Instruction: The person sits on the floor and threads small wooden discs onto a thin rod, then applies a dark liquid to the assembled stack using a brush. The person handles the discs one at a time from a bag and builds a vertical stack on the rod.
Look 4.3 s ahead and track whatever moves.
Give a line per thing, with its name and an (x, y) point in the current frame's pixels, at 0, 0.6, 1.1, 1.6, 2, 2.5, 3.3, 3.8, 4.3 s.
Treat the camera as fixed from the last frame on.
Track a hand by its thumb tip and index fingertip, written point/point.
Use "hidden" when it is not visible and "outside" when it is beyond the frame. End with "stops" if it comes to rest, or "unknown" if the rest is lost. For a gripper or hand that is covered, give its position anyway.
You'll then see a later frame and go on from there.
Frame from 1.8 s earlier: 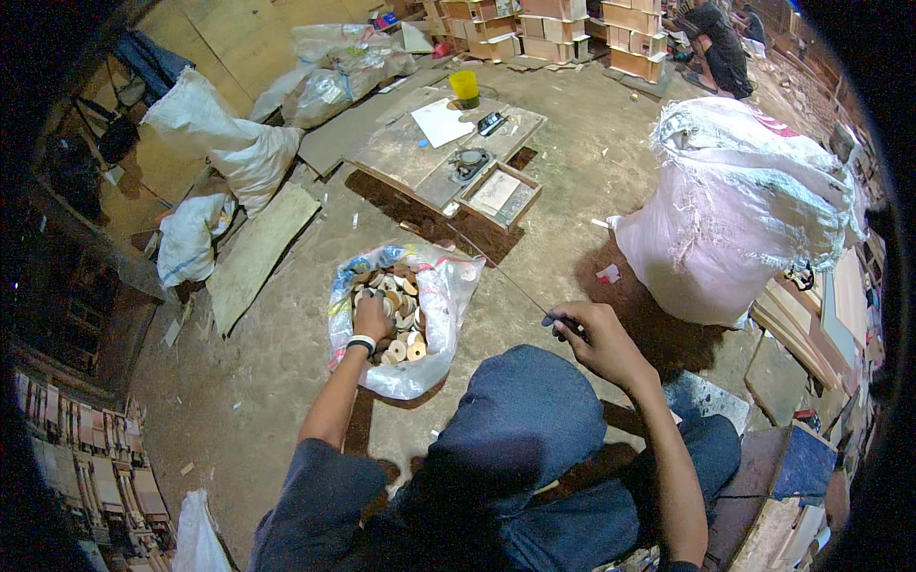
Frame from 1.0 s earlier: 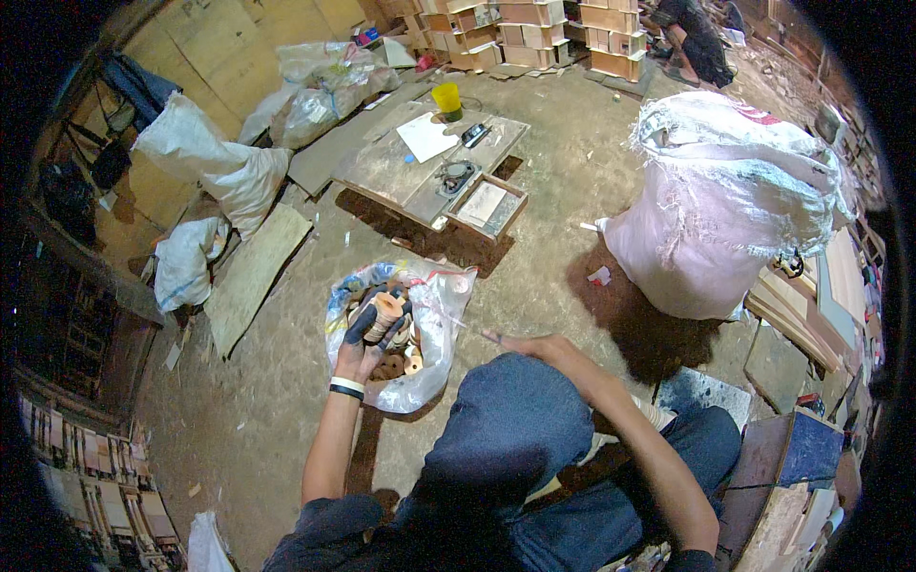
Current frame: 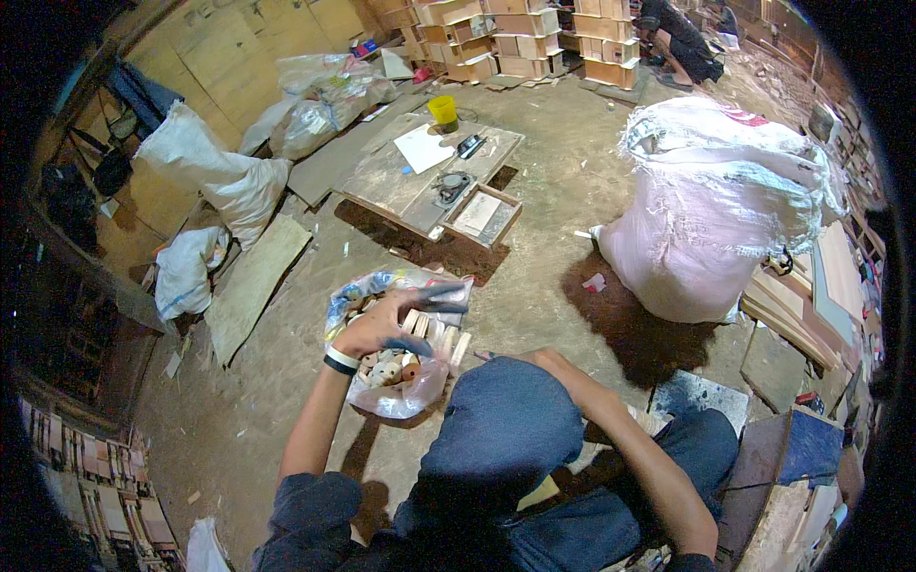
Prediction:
thin rod with stack of wooden discs: (644, 420) (690, 400) (789, 454) (847, 404) (800, 398) (766, 382) (778, 383) stops
handful of wooden discs: (434, 336) (665, 296) (790, 407) hidden hidden hidden hidden hidden hidden
red-handled paintbrush: hidden hidden hidden hidden hidden hidden hidden (724, 543) (705, 519)
left hand: (431, 352)/(454, 296) (650, 190)/(649, 198) unknown
right hand: (515, 385)/(492, 362) (684, 325)/(681, 310) (826, 367)/(825, 345) unknown

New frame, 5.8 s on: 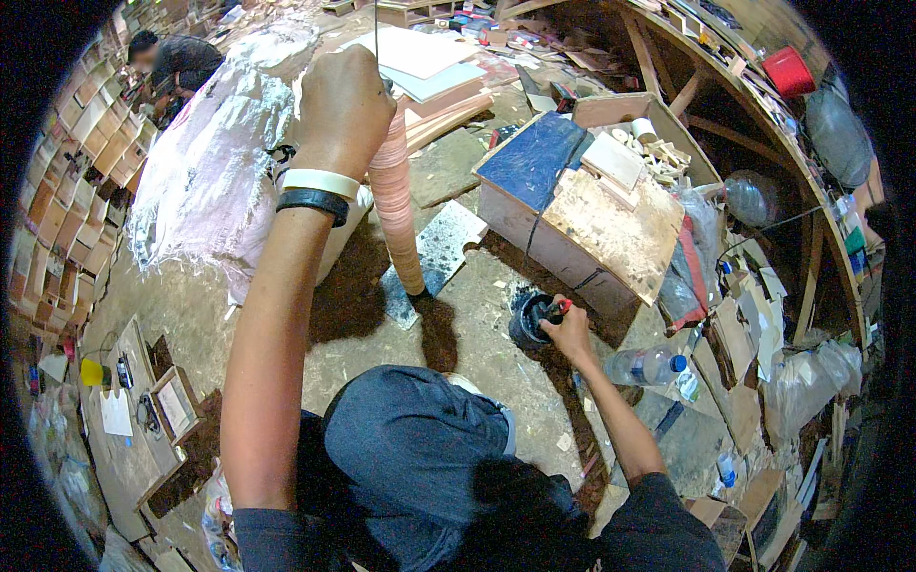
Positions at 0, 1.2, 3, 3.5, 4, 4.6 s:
thin rod with stack of wooden discs: (398, 207) (390, 206) (409, 198) (404, 196) (409, 190) (400, 189)
red-handled paintbrush: (550, 312) (573, 317) (533, 249) (457, 286) (447, 264) (440, 265)
left hand: (380, 81)/(366, 82) (367, 86)/(364, 79) (404, 81)/(404, 78) (411, 82)/(410, 77) (413, 79)/(414, 73) (396, 80)/(400, 72)
right hand: (542, 319)/(556, 307) (567, 321)/(584, 322) (525, 265)/(543, 255) (445, 274)/(448, 262) (438, 255)/(437, 242) (432, 258)/(439, 247)

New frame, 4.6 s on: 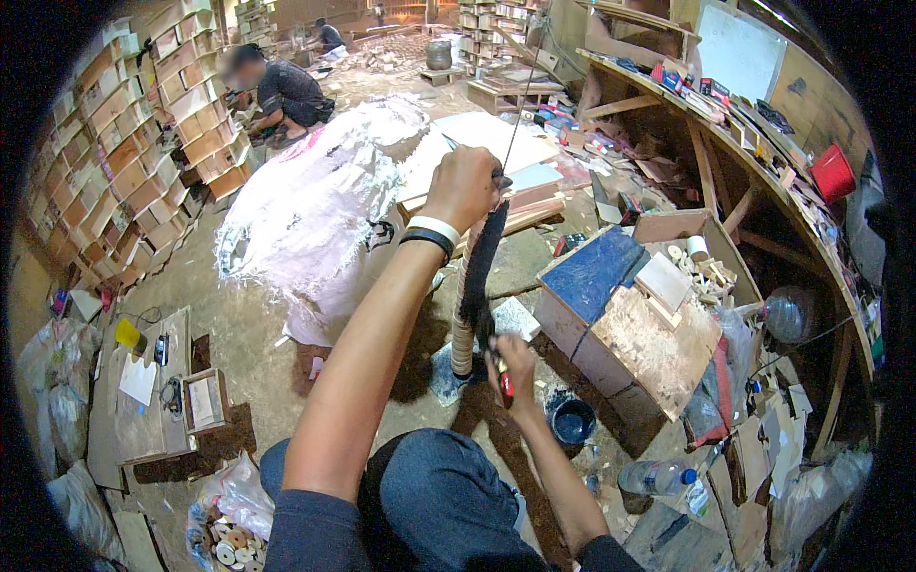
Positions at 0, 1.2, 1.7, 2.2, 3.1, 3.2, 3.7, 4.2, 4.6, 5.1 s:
thin rod with stack of wooden discs: (474, 283) (469, 282) (480, 280) (463, 276) (464, 276) (464, 276) (463, 277) (461, 274) (458, 275) (452, 273)
red-handled paintbrush: (495, 357) (524, 273) (537, 273) (487, 342) (497, 288) (482, 347) (497, 277) (487, 347) (481, 388) (477, 398)
left hand: (488, 183)/(492, 176) (481, 177)/(476, 172) (495, 177)/(491, 174) (471, 178)/(471, 172) (466, 167)/(465, 165) (473, 167)/(470, 165) (471, 165)/(467, 164) (465, 166)/(461, 162) (456, 167)/(455, 162) (450, 163)/(449, 157)
right hand: (487, 349)/(495, 341) (519, 286)/(532, 280) (530, 285)/(542, 280) (486, 345)/(491, 334) (489, 291)/(499, 283) (477, 328)/(480, 318) (485, 279)/(495, 274) (482, 343)/(487, 335) (476, 387)/(478, 376) (473, 400)/(475, 388)

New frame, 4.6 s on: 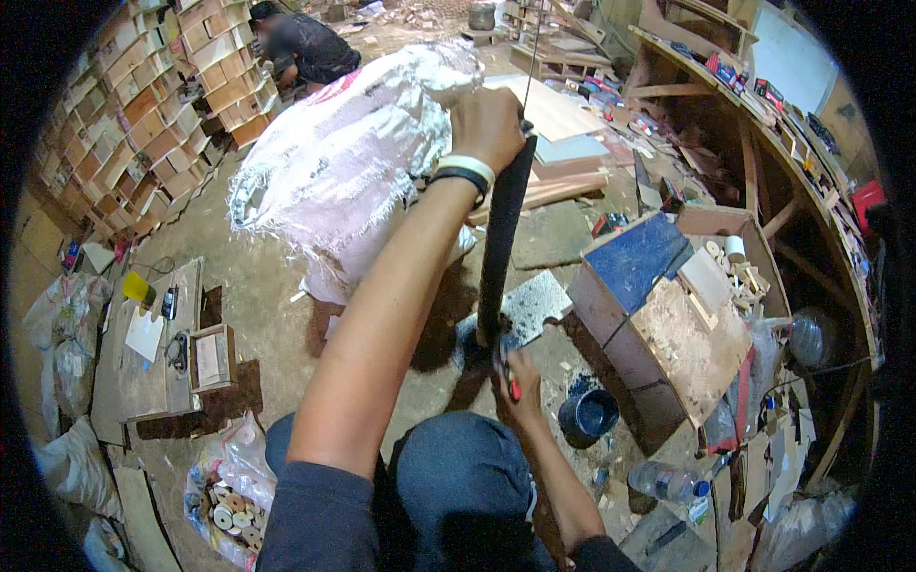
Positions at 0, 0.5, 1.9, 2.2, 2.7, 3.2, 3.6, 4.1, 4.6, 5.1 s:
thin rod with stack of wooden discs: (499, 243) (493, 241) (496, 254) (498, 264) (495, 263) (496, 258) stops
red-handled paintbrush: (507, 366) (501, 376) (479, 359) (480, 373) (505, 379) (509, 371) (505, 374) (538, 286) (553, 254) (557, 262)
left hand: (509, 125)/(508, 120) (502, 121)/(501, 114) (529, 122)/(526, 115) (529, 121)/(527, 116) (531, 119)/(525, 111) (527, 112)/(522, 106) (519, 117)/(508, 115) (515, 120)/(511, 113) (515, 131)/(519, 123) (522, 134)/(526, 129)
right hand: (502, 365)/(505, 353) (496, 377)/(500, 365) (475, 346)/(477, 353) (474, 356)/(477, 357) (502, 373)/(502, 363) (502, 372)/(510, 365) (500, 370)/(503, 359) (533, 286)/(539, 280) (545, 264)/(555, 256) (553, 270)/(563, 265)

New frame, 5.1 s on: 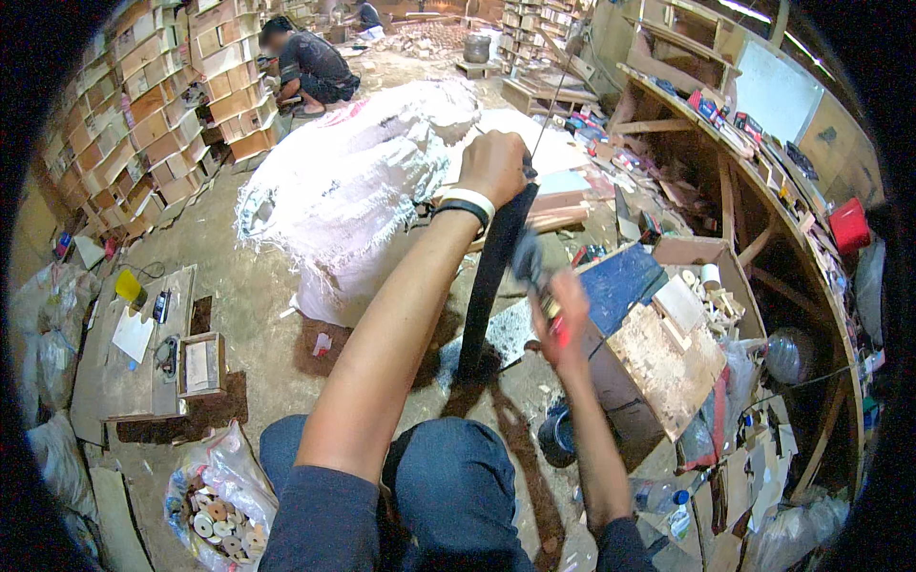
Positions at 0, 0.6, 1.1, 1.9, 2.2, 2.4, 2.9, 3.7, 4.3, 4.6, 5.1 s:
thin rod with stack of wooden discs: (488, 279) (493, 278) (490, 278) (478, 270) (471, 268) (470, 265) (472, 282) (438, 284) (426, 292) (466, 289) (442, 276)
red-handled paintbrush: (540, 286) (587, 233) (502, 349) (526, 333) (491, 380) (490, 374) (504, 396) (504, 338) (474, 376) (526, 386) (512, 376)
paint-spattered white board: (497, 340) (497, 340) (497, 340) (497, 340) (497, 340) (497, 340) (497, 340) (485, 349) (458, 352) stops
left hand: (512, 169)/(516, 165) (522, 170)/(527, 165) (518, 166)/(518, 159) (486, 157)/(488, 146) (466, 155)/(466, 147) (465, 152)/(461, 142) (463, 168)/(471, 164) (375, 198)/(404, 179) (376, 200)/(401, 186) (424, 207)/(451, 188) (409, 166)/(425, 153)
right hand: (536, 294)/(545, 289) (572, 259)/(585, 258) (501, 350)/(502, 338) (514, 342)/(527, 338) (486, 383)/(494, 382) (489, 379)/(497, 378) (497, 397)/(512, 391) (503, 346)/(507, 345) (474, 381)/(475, 370) (521, 354)/(524, 359) (533, 365)/(516, 369)

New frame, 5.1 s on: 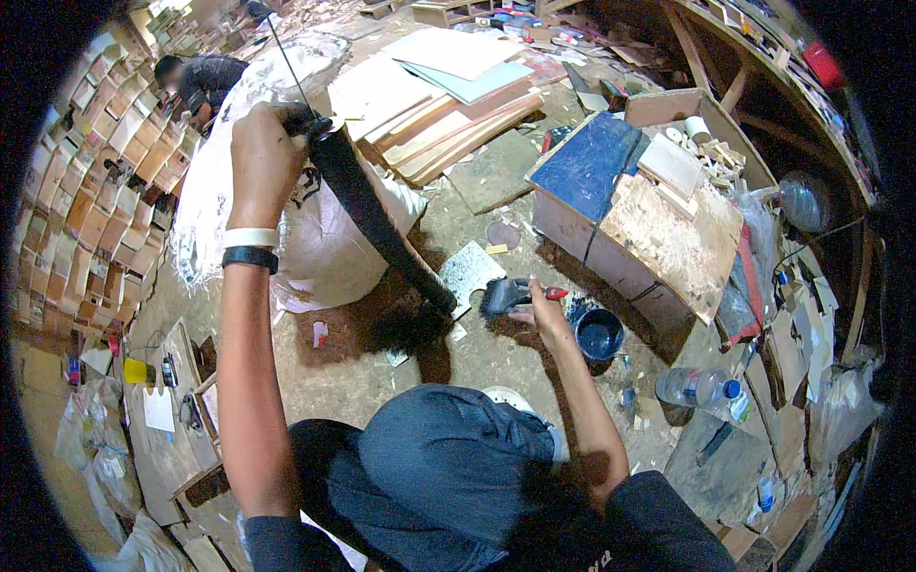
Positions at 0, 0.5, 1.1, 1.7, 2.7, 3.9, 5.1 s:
thin rod with stack of wooden discs: (379, 226) (400, 217) (383, 209) (378, 213) (349, 239) (332, 275) (370, 222)
red-handled paintbrush: (515, 295) (498, 304) (461, 334) (474, 307) (484, 296) (480, 320) (470, 315)
left hand: (294, 134)/(305, 112) (338, 112)/(330, 107) (297, 121)/(297, 113) (278, 131)/(286, 117) (215, 185)/(221, 178) (186, 233)/(191, 228) (296, 157)/(303, 143)
right hand: (532, 276)/(518, 285) (504, 300)/(505, 297) (458, 341)/(463, 336) (475, 321)/(478, 312) (486, 305)/(491, 299) (480, 329)/(482, 319) (469, 322)/(475, 312)

